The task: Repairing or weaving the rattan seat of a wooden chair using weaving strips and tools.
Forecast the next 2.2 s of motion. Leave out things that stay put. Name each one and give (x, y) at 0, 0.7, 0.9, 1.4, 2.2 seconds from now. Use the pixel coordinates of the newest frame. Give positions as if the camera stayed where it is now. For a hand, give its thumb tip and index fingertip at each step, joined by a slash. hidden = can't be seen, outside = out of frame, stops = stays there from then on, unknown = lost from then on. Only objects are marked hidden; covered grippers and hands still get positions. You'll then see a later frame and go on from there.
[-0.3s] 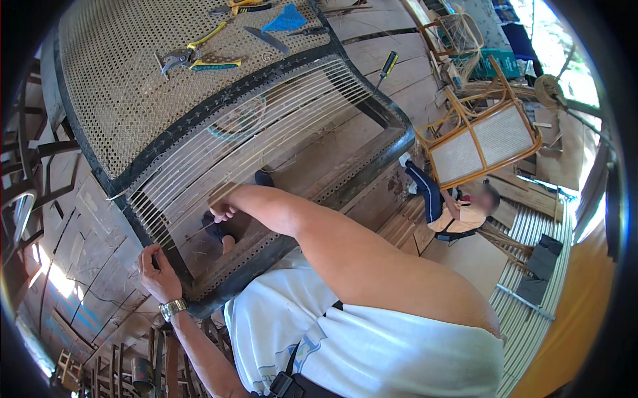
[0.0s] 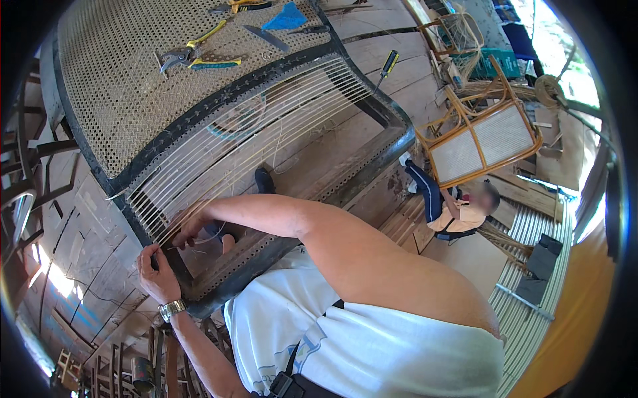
thin rattan weaving strip: (183, 237) (173, 236) (173, 234) (198, 231) (299, 179)
left hand: (157, 251)/(155, 247) (156, 252)/(152, 246) (159, 252)/(156, 245) (182, 260)/(172, 252) (381, 72)/(366, 52)
right hand: (178, 248)/(174, 246) (182, 235)/(173, 238) (183, 230)/(174, 234) (215, 227)/(213, 224) (283, 201)/(284, 192)

